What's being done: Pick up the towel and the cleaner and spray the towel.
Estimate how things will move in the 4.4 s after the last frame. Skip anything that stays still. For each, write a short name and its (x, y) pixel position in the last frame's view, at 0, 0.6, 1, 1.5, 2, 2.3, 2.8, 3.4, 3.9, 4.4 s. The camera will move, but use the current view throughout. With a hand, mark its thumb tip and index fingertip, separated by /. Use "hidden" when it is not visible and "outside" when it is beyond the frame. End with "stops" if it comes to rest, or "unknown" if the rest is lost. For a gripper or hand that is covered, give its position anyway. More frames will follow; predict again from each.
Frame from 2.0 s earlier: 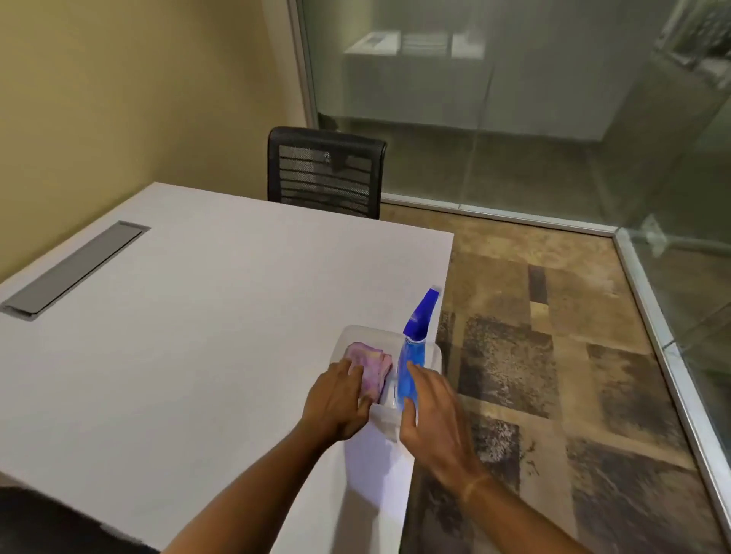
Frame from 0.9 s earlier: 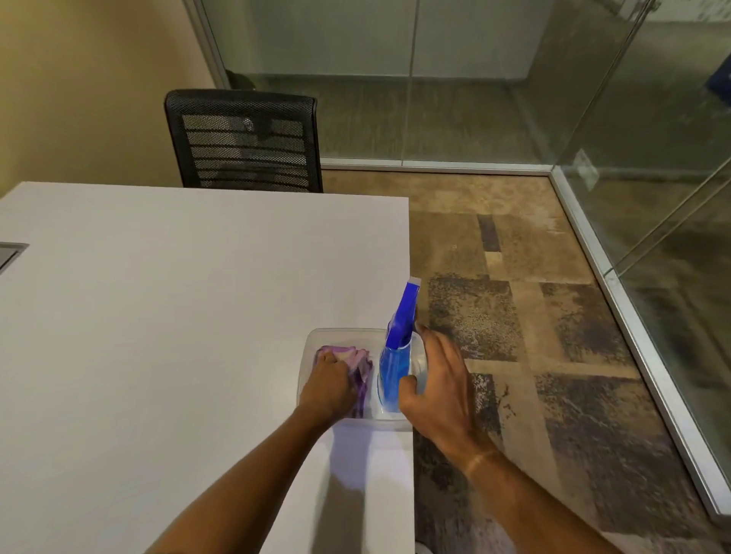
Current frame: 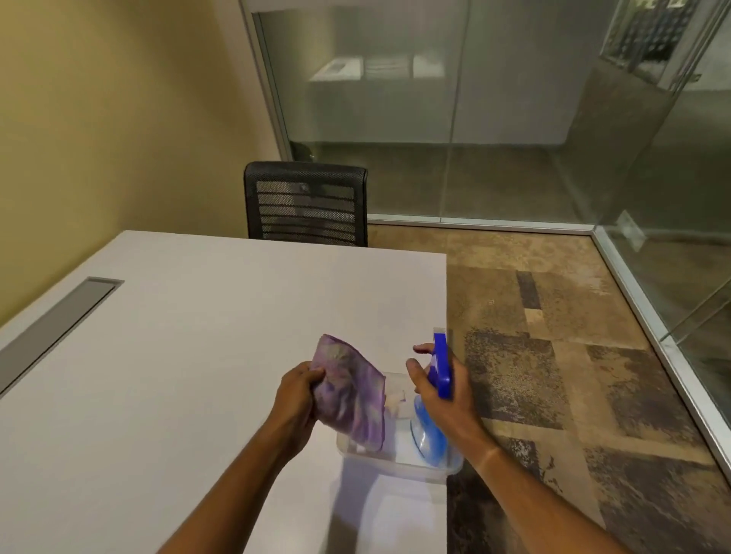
purple patterned towel: (349, 391) (328, 305) (338, 303) (358, 344) (387, 406) (357, 384) (353, 363) (344, 358) (337, 343) (338, 338)
blue spray bottle: (433, 408) (467, 389) (476, 425) (488, 439) (502, 433) (519, 443) (485, 548) (506, 505) (524, 515) outside
left hand: (320, 375)/(334, 379) (291, 275)/(319, 283) (290, 255)/(319, 255) (301, 309)/(340, 294) (368, 393)/(388, 374) (327, 357)/(364, 352) (308, 327)/(358, 324) (288, 324)/(340, 321) (274, 311)/(328, 306) (296, 313)/(342, 308)
right hand: (407, 363)/(416, 347) (420, 330)/(430, 311) (427, 367)/(420, 321) (429, 355)/(425, 346) (437, 346)/(435, 334) (457, 337)/(456, 324) (427, 462)/(404, 445) (453, 404)/(440, 394) (466, 414)/(452, 405) (372, 464)/(362, 419)

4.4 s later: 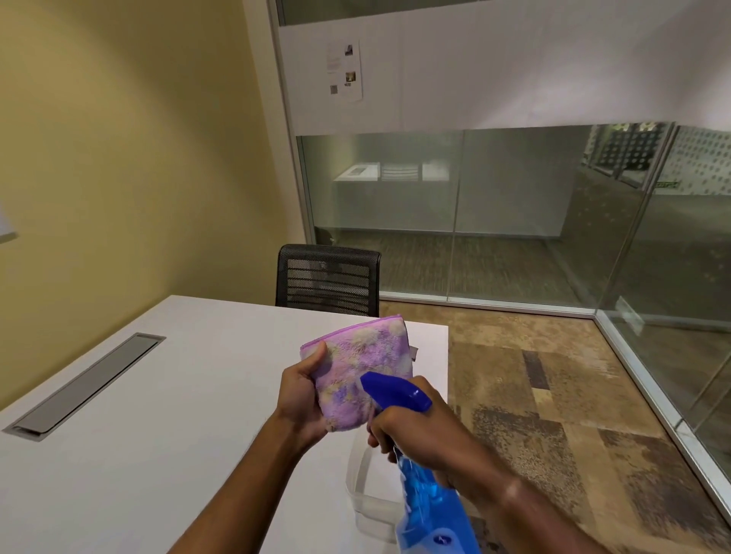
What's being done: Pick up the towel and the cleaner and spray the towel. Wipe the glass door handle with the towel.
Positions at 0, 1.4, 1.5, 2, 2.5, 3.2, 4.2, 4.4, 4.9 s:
purple patterned towel: (358, 366) (334, 415) (336, 416) (340, 407) (335, 390) (439, 469) hidden hidden hidden
blue spray bottle: (426, 491) (429, 450) (428, 451) (428, 441) (428, 441) (428, 441) hidden hidden hidden
left hand: (331, 346)/(361, 346) (312, 394)/(339, 395) (314, 393)/(340, 393) (312, 382)/(338, 383) (284, 355)/(320, 358) (417, 404)/(439, 421) outside unknown
right hand: (378, 436)/(373, 416) (433, 411)/(438, 400) (432, 410)/(437, 400) (438, 435)/(462, 409) (412, 392)/(389, 394) (457, 468)/(435, 445) unknown

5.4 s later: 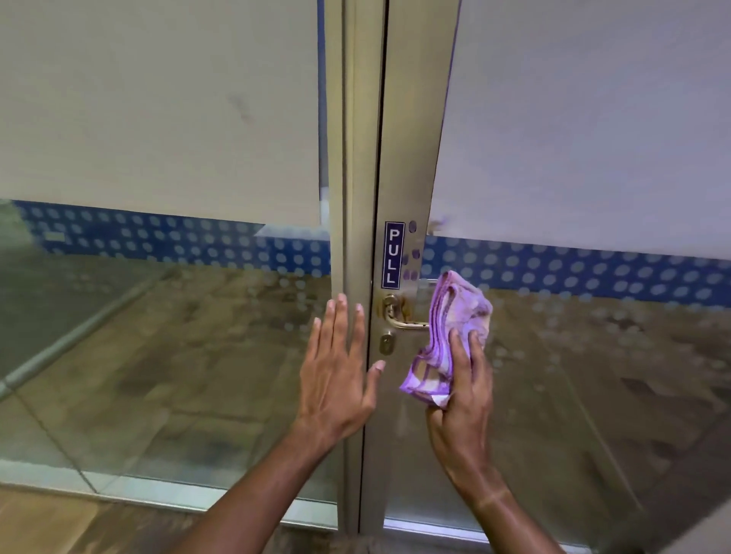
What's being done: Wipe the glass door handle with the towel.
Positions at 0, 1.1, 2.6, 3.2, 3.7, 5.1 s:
purple patterned towel: (447, 331) (409, 297) (421, 320) (437, 324) (441, 328) (410, 355)
left hand: (379, 363)/(355, 305) (369, 296)/(359, 259) (371, 274)/(360, 243) stops
right hand: (424, 383)/(454, 331) (376, 333)/(402, 301) (421, 323)/(416, 317) (442, 324)/(437, 319) (454, 330)/(441, 317) (416, 352)/(414, 342)

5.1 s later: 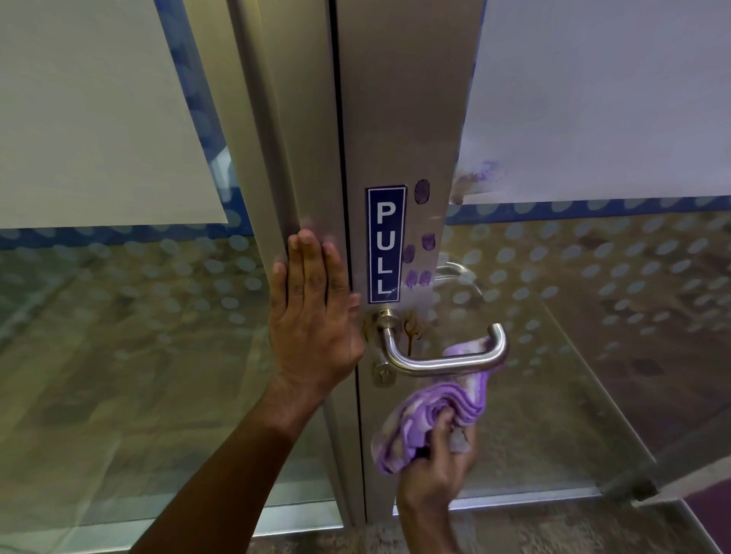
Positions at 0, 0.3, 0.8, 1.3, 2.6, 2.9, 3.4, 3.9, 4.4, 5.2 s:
purple patterned towel: (432, 408) (420, 350) (429, 318) (421, 348) (395, 456) (386, 363) (381, 324) (389, 311) (408, 311) (408, 321)
left hand: (351, 288)/(323, 241) (349, 288)/(321, 241) (349, 288)/(320, 243) (351, 288)/(322, 243) (347, 292)/(324, 243) (346, 290)/(322, 244) (355, 302)/(322, 244) (360, 301)/(320, 245) (351, 300)/(321, 244) (353, 299)/(322, 242)
right hand: (442, 400)/(434, 382) (389, 374)/(403, 344) (381, 357)/(402, 311) (397, 397)/(394, 351) (409, 456)/(406, 412) (369, 402)/(384, 353) (364, 349)/(375, 322) (372, 343)/(369, 328) (379, 356)/(372, 331) (370, 374)/(372, 370)

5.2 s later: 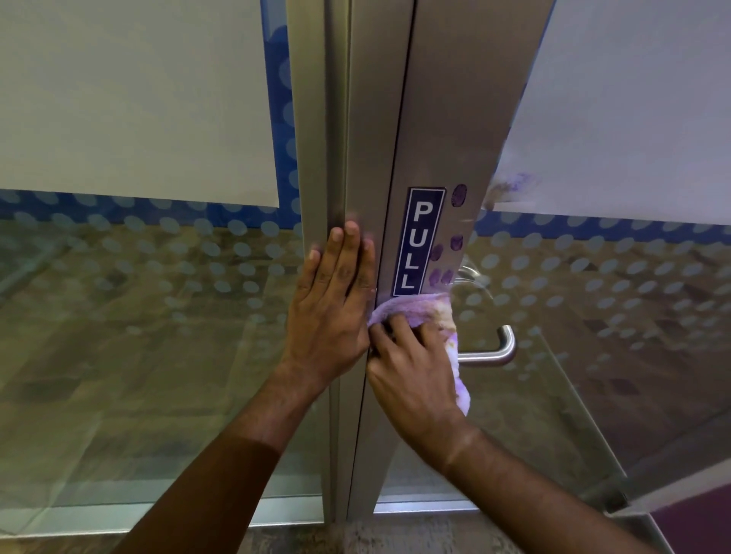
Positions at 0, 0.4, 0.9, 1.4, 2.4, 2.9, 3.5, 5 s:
purple patterned towel: (425, 316) (461, 369) (434, 321) (406, 329) (373, 332) (372, 364) (441, 368) (404, 403)
left hand: (383, 289)/(363, 233) (353, 285)/(358, 230) (364, 284)/(363, 234) (364, 281)/(361, 233) (383, 291)/(366, 235) (367, 282)/(364, 236) stops
right hand: (387, 362)/(386, 360) (480, 383)/(468, 355) (417, 361)/(410, 318) (408, 334)/(399, 316) (365, 369)/(367, 333) (378, 385)/(377, 346) (442, 388)/(463, 363) (417, 388)/(422, 366)

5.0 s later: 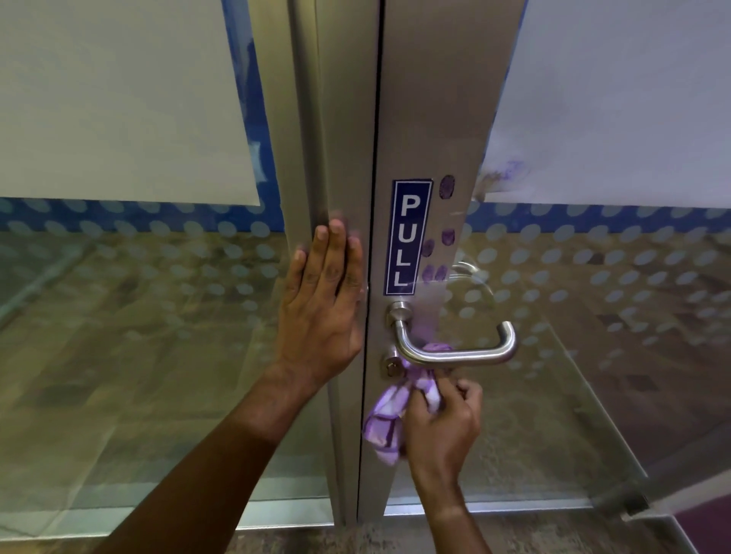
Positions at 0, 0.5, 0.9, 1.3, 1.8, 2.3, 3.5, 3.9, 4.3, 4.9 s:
purple patterned towel: (402, 406) (397, 332) (382, 327) (502, 362) (517, 365) (480, 367) (615, 253) (462, 201) stops
left hand: (353, 283)/(347, 232) (365, 282)/(347, 231) (367, 287)/(349, 232) (350, 284)/(348, 228) (346, 288)/(348, 226) (348, 294)/(352, 229) stops
right hand: (415, 389)/(420, 367) (399, 365)/(396, 309) (391, 373)/(384, 336) (495, 326)/(492, 320) (585, 328)/(511, 307) (582, 333)/(489, 324) (577, 257)/(584, 239) (431, 271)/(477, 181) (407, 247)/(448, 193) (443, 259)/(437, 197)

